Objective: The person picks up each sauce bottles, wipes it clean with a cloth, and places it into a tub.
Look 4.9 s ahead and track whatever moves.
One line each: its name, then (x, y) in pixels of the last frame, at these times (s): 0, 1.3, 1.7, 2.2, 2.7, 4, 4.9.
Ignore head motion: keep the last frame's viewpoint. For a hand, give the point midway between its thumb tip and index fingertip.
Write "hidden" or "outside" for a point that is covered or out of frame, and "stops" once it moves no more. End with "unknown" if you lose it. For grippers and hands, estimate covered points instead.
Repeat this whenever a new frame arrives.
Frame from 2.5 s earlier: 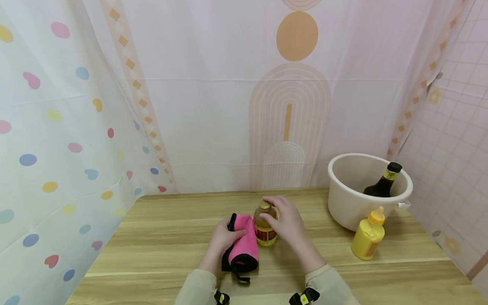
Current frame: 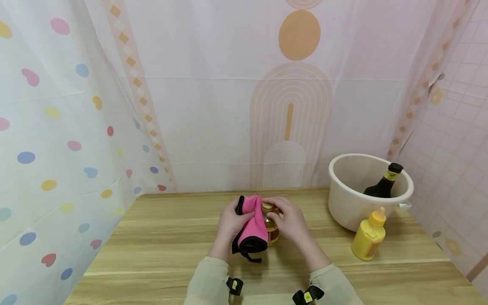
pink cloth with black trim: (252, 227) (249, 243) (243, 233) (251, 222) (253, 227) (250, 242) (242, 250)
left hand: (240, 208) (240, 225) (233, 211) (240, 203) (242, 207) (241, 224) (233, 229)

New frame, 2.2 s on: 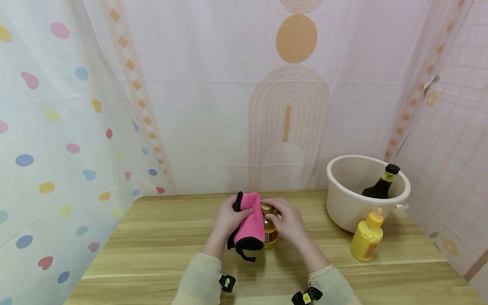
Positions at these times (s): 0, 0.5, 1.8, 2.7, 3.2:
pink cloth with black trim: (249, 224) (251, 229) (248, 244) (240, 252) (237, 259)
left hand: (239, 204) (241, 209) (240, 226) (232, 230) (230, 235)

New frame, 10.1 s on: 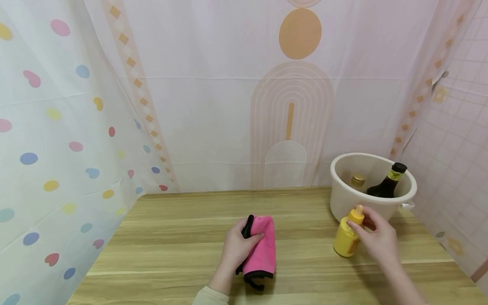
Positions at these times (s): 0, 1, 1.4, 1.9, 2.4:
pink cloth with black trim: (261, 249) (251, 239) stops
yellow squeeze bottle: (348, 234) (287, 225) (277, 225) (272, 224) (271, 224)
left hand: (250, 227) (239, 218) (237, 217) stops
right hand: (339, 214) (274, 206) (263, 206) (256, 205) (255, 205)

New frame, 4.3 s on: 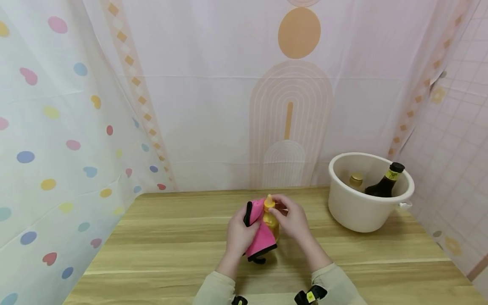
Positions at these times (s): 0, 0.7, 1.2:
pink cloth with black trim: (260, 233) (258, 243) (251, 239)
left hand: (248, 213) (245, 223) (240, 220)

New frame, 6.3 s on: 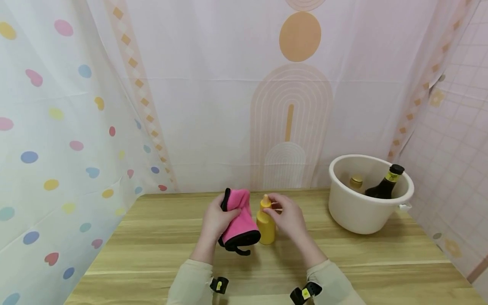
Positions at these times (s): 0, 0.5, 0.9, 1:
pink cloth with black trim: (240, 222) (253, 222) stops
left hand: (227, 203) (241, 203) stops

